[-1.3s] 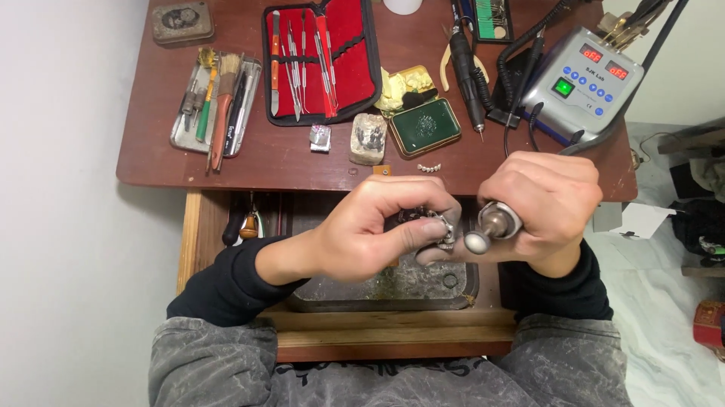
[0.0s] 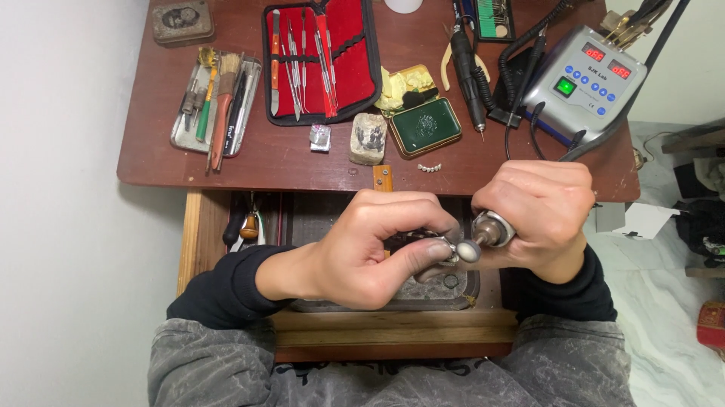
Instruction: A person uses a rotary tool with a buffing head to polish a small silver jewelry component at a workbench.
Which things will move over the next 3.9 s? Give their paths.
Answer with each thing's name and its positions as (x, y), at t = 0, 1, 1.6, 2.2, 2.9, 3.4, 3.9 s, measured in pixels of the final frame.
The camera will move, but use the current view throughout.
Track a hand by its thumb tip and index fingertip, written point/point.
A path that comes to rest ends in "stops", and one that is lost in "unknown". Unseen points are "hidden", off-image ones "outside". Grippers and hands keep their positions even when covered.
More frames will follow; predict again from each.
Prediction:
rotary tool with buffing head: (489, 231) (491, 236) (492, 239) (492, 234) (493, 239) (493, 242) (496, 246)
small silver jewelry piece: (444, 249) (448, 256) (449, 256) (449, 255) (449, 261) stops
right hand: (448, 259)/(487, 215) (460, 264)/(484, 216) (465, 262)/(489, 217) (459, 259)/(487, 216) (462, 265)/(487, 218) (467, 262)/(490, 218) (473, 264)/(491, 222)

